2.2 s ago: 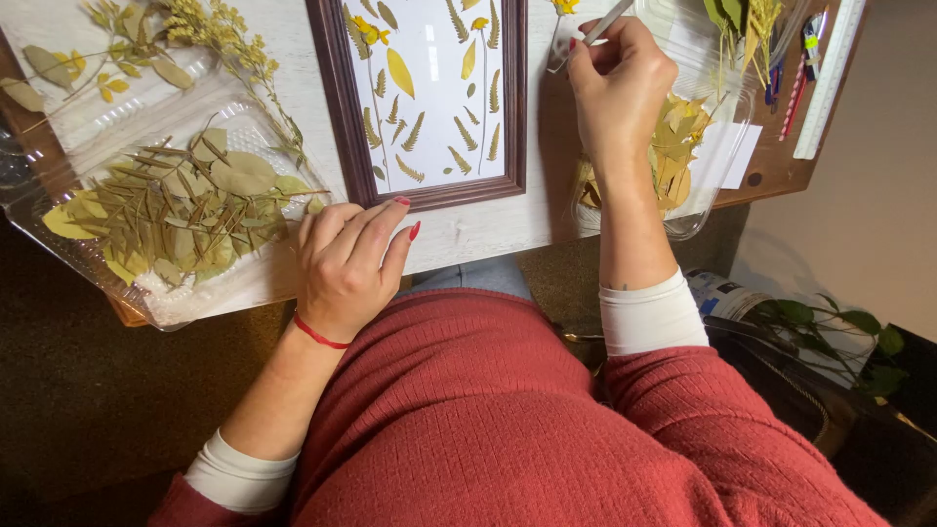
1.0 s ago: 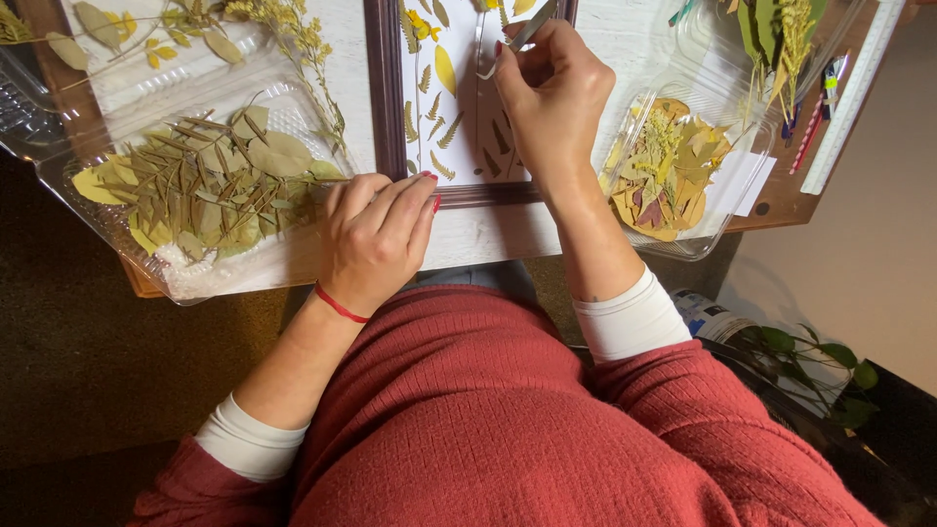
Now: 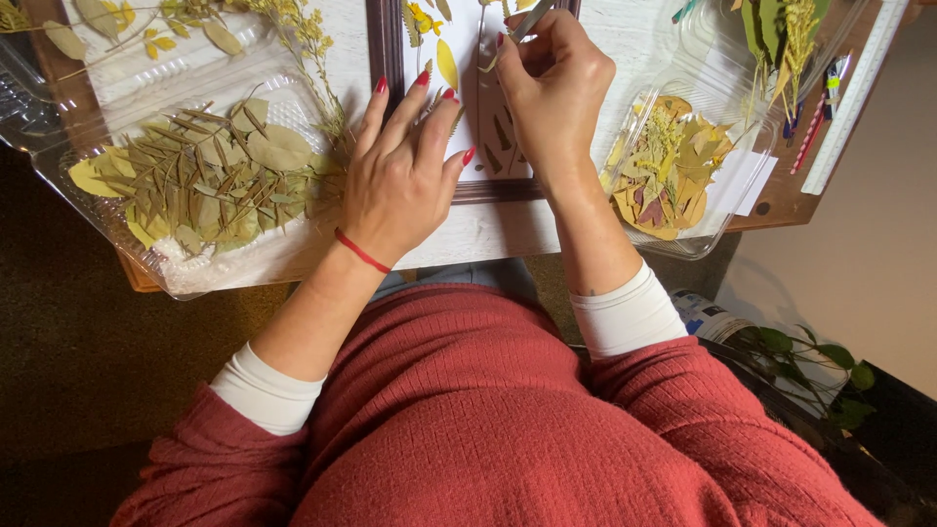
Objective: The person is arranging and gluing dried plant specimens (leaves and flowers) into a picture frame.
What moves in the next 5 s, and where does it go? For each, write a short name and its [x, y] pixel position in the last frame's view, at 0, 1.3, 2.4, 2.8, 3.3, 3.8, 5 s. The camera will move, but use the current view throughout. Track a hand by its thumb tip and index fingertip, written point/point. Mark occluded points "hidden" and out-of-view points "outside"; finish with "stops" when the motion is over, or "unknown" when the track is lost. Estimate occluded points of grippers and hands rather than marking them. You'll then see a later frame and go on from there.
metal tweezers: [523, 31] [562, 46] [534, 54] [525, 86] [456, 179] [483, 195] [567, 160]
yellow pressed flower with thin stem: [479, 51] [474, 71] [476, 70] [476, 70] [476, 70] [476, 70] hidden
branched yellow-green flowering sprig: [312, 59] [312, 59] [312, 59] [312, 59] [312, 59] [309, 45] [504, 69]
left hand: [465, 153]/[452, 101] [500, 145]/[479, 7] [478, 95]/[467, 4] [349, 176]/[335, 164] [334, 157]/[319, 165] [342, 141]/[328, 144] [487, 184]/[484, 185]
right hand: [509, 37]/[522, 46] [536, 60]/[542, 56] [520, 58]/[526, 52] [509, 88]/[510, 87] [443, 188]/[442, 186] [473, 203]/[467, 202] [558, 162]/[549, 151]

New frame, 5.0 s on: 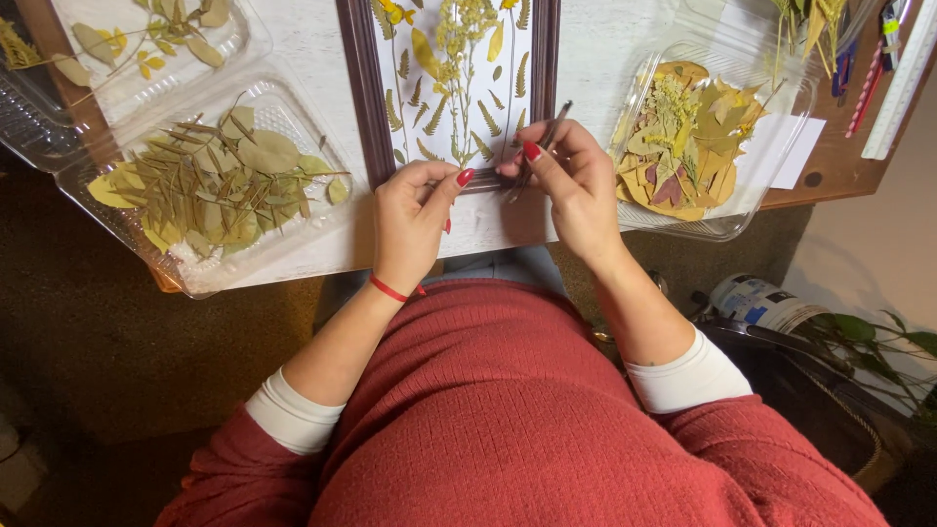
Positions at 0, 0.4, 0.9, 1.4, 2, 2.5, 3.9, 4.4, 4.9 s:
metal tweezers: [542, 146] [525, 159] [517, 161] [512, 147] [512, 131] [510, 127] [502, 127] stops
left hand: [464, 177]/[463, 179] [462, 179]/[462, 181] [457, 179]/[459, 178] [464, 181]/[464, 183] [434, 154]/[436, 131] [447, 136]/[451, 80] [457, 127]/[441, 71] [437, 120]/[417, 66] [437, 121]/[409, 71]
right hand: [531, 149]/[523, 138] [482, 167]/[482, 162] [478, 168]/[473, 165] [468, 159]/[466, 160] [475, 143]/[474, 147] [473, 141]/[472, 146] [472, 137]/[475, 151] stops

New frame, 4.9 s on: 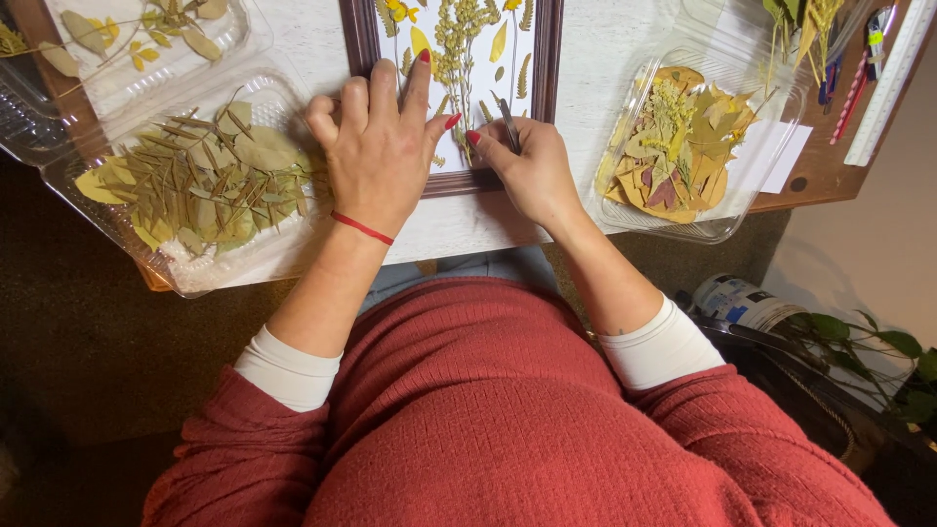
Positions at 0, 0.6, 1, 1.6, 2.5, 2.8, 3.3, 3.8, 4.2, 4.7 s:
metal tweezers: [508, 126] [511, 125] [514, 127] [516, 127] [524, 113] [504, 109] [506, 111] [494, 115] [499, 106] [500, 100]
left hand: [444, 118]/[417, 67] [453, 142]/[420, 57] [456, 141]/[422, 50] [471, 143]/[456, 67] [473, 151]/[447, 66] [473, 144]/[447, 53] [473, 149]/[437, 53] [472, 151]/[450, 62] [471, 150]/[449, 59] [474, 132]/[441, 37]
right hand: [476, 137]/[482, 152] [481, 137]/[481, 146] [480, 137]/[484, 147] [483, 136]/[484, 147] [518, 115]/[512, 110] [497, 115]/[494, 106] [502, 114]/[491, 85] [487, 117]/[491, 114] [491, 109]/[492, 104] [494, 101]/[496, 97]

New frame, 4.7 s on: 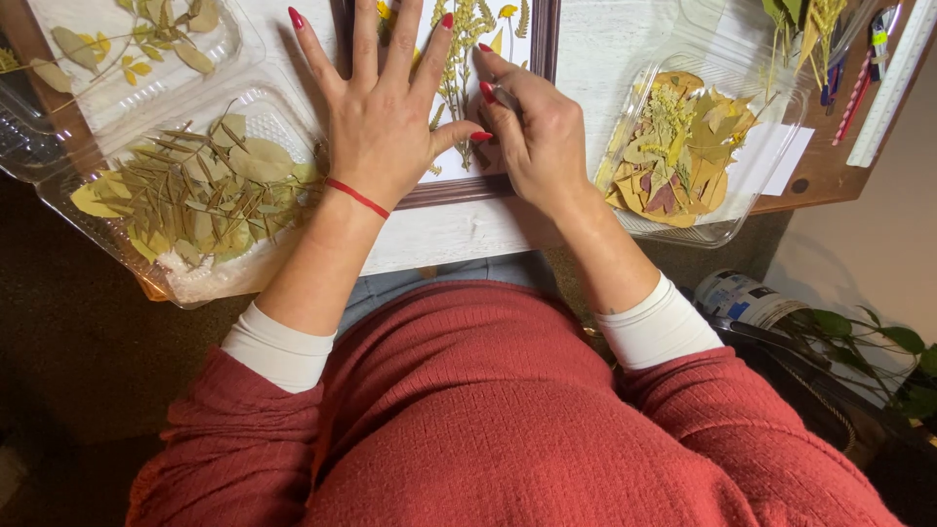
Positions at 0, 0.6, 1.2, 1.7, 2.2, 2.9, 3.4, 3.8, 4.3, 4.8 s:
metal tweezers: [501, 98] [512, 108] [505, 159] [562, 195] [527, 237] [513, 225] [511, 221] [514, 229] [521, 217] [594, 145]
left hand: [473, 131]/[439, 32] [471, 123]/[440, 24] [466, 122]/[439, 27] [454, 142]/[424, 48] [484, 236]/[487, 186] [503, 252]/[480, 177] stops
right hand: [494, 99]/[496, 95] [510, 108]/[510, 94] [483, 165]/[491, 154] [550, 180]/[541, 191] [502, 214]/[525, 202] [489, 210]/[521, 199] [488, 206]/[521, 196] [490, 212]/[528, 206] [491, 193]/[521, 206] [591, 141]/[579, 150]

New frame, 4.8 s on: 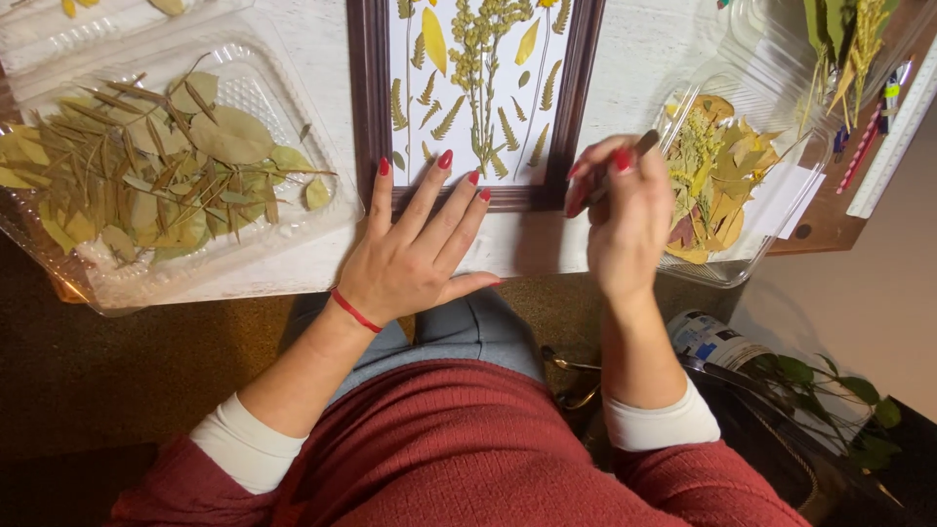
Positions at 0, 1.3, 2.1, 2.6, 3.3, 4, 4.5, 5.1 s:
metal tweezers: [618, 165] [563, 126] [540, 179] [571, 145] [548, 144] [553, 146] [541, 140] [527, 137]
left hand: [496, 280]/[479, 194] [503, 291]/[486, 194] [506, 281]/[464, 202] [503, 274]/[460, 214] [502, 273]/[455, 213] [497, 273]/[455, 212] [499, 270]/[451, 214] [502, 270]/[460, 178]
right hand: [615, 162]/[599, 170] [567, 113]/[568, 108] [543, 173]/[543, 185] [554, 156]/[578, 121] [526, 151]/[545, 122] [531, 153]/[551, 131] [520, 147]/[538, 125] [505, 146]/[527, 117]

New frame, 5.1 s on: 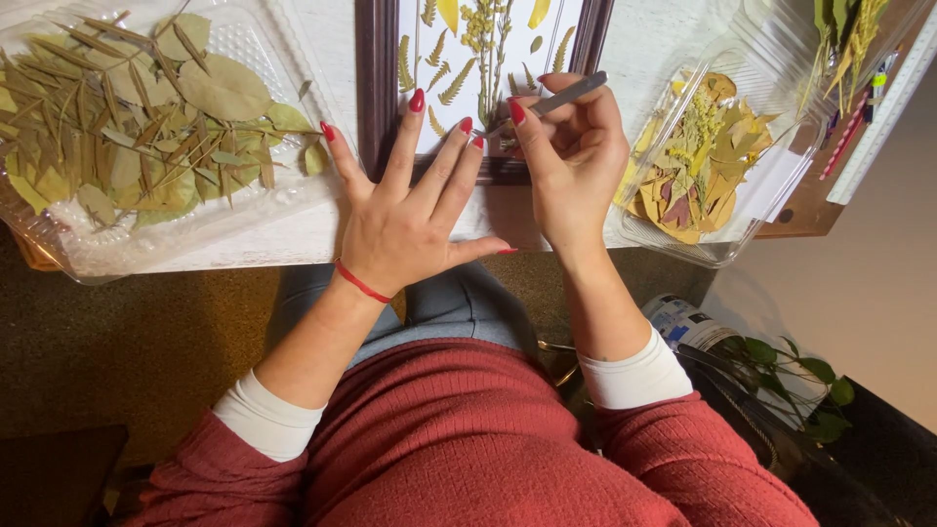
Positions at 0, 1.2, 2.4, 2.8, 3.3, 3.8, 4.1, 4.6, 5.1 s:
metal tweezers: [548, 104] [513, 124] [517, 126] [529, 130] [526, 138] [525, 137] [518, 133] [516, 123] [556, 115]
left hand: [508, 243]/[472, 142] [508, 237]/[470, 165] [505, 238]/[466, 166] [505, 235]/[465, 164] [505, 236]/[464, 165] [506, 243]/[464, 158] [506, 242]/[466, 159] [506, 242]/[465, 161] [503, 240]/[473, 160]
right hand: [523, 111]/[549, 83] [492, 140]/[519, 125] [493, 144]/[510, 131] [501, 148]/[519, 137] [499, 157]/[515, 150] [497, 157]/[514, 148] [495, 158]/[512, 145] [494, 151]/[510, 134] [519, 136]/[541, 127]

